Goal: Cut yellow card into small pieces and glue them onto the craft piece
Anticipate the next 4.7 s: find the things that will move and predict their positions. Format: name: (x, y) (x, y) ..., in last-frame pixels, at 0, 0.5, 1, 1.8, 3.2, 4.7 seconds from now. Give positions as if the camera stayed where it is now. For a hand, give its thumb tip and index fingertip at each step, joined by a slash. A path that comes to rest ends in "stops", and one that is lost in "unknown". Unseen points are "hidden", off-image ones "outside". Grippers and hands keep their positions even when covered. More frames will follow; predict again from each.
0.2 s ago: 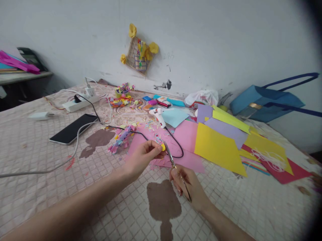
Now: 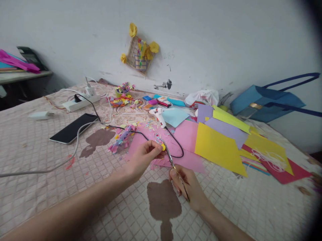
gold-handled scissors: (174, 167) (173, 166) (178, 162) (182, 158) (177, 168) (177, 169)
small yellow card piece: (163, 147) (163, 146) (164, 149) (172, 167) (164, 149) (163, 149)
left hand: (163, 147)/(162, 151) (164, 147)/(162, 151) (166, 151)/(163, 155) (174, 166)/(171, 167) (165, 150)/(162, 152) (163, 148)/(160, 150)
right hand: (171, 169)/(172, 182) (169, 170)/(173, 182) (174, 165)/(175, 175) (174, 165)/(175, 170) (173, 171)/(178, 183) (172, 174)/(182, 185)

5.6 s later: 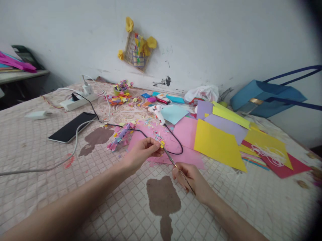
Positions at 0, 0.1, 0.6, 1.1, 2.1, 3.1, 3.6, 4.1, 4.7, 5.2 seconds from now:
right hand: (171, 169)/(176, 180) (171, 169)/(175, 180) (171, 167)/(175, 179) (172, 169)/(176, 180) (169, 170)/(174, 181) (171, 170)/(179, 180) (172, 168)/(178, 180) (173, 170)/(176, 181) (173, 170)/(179, 181) (174, 169)/(183, 181)

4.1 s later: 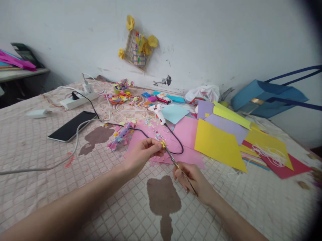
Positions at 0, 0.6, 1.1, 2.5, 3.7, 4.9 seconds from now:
right hand: (174, 170)/(177, 181) (173, 170)/(179, 180) (174, 169)/(184, 180) (178, 169)/(180, 182) (179, 171)/(187, 182) (174, 168)/(179, 181)

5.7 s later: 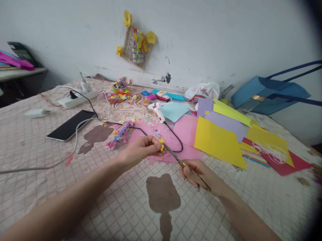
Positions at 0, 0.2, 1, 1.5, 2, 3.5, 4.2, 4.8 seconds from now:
gold-handled scissors: (183, 165) (183, 166) (183, 166) (183, 167) (183, 167) (182, 153) stops
small yellow card piece: (162, 147) (162, 148) (162, 149) (162, 150) (162, 150) (171, 156) (170, 155) (170, 160)
left hand: (164, 147)/(160, 150) (163, 148)/(160, 150) (163, 148)/(160, 151) (164, 149)/(161, 151) (164, 149)/(161, 151) (171, 157)/(169, 158) stops
right hand: (183, 167)/(185, 180) (184, 168)/(187, 180) (181, 170)/(189, 180) (182, 172)/(186, 182) (182, 170)/(189, 182) (173, 158)/(174, 164) stops

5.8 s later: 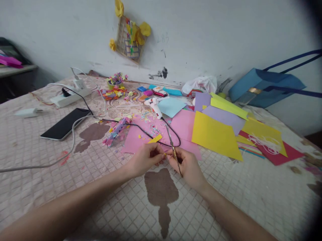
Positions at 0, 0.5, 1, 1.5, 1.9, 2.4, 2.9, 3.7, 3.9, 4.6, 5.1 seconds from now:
gold-handled scissors: (174, 151) (175, 152) (173, 152) (175, 151) (174, 153) (171, 155) (172, 156) (172, 159) (172, 159) (172, 159) (180, 149)
small yellow card piece: (166, 153) (166, 154) (169, 155) (165, 155) (164, 157) (166, 170) stops
small yellow card piece: (139, 137) (139, 137) (139, 137) (143, 138) (145, 138) (149, 139) (155, 140) (154, 141) (154, 142) (154, 142) (157, 145)
left hand: (167, 156)/(164, 157) (169, 157)/(165, 159) (170, 156)/(167, 159) (160, 149)/(157, 149) (139, 137)/(137, 137) (149, 141)/(147, 142) (155, 142)/(154, 144) (156, 143)/(153, 146) (156, 143)/(153, 146) (156, 143)/(153, 145) (158, 146)/(158, 148)
right hand: (168, 156)/(166, 157) (168, 156)/(168, 159) (169, 156)/(171, 159) (167, 156)/(168, 159) (166, 158)/(168, 161) (166, 163)/(169, 169) (170, 161)/(171, 171) (169, 162)/(172, 173) (170, 162)/(172, 174) (169, 162)/(174, 173) (176, 151)/(179, 159)

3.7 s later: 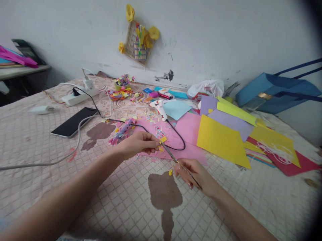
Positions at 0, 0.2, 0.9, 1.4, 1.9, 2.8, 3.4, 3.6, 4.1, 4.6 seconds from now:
gold-handled scissors: (178, 162) (177, 162) (177, 162) (186, 152) (195, 144) stops
small yellow card piece: (160, 143) (160, 144) (160, 144) (163, 147) (164, 148) (167, 147) (172, 151) (172, 148) (179, 150) (175, 150)
left hand: (161, 145)/(158, 148) (161, 145)/(158, 148) (161, 145)/(159, 147) (163, 148)/(163, 150) (164, 149)/(162, 150) (166, 149)/(164, 153) (174, 153)/(170, 161) (174, 150)/(171, 159) (176, 153)/(176, 158) (172, 154)/(174, 158)
right hand: (175, 165)/(176, 177) (175, 165)/(177, 177) (174, 165)/(179, 177) (181, 154)/(184, 163) (193, 150)/(199, 152) (189, 146)/(185, 144) (198, 148)/(191, 140) (196, 149)/(190, 139) (181, 161)/(177, 153) (178, 155)/(173, 151)

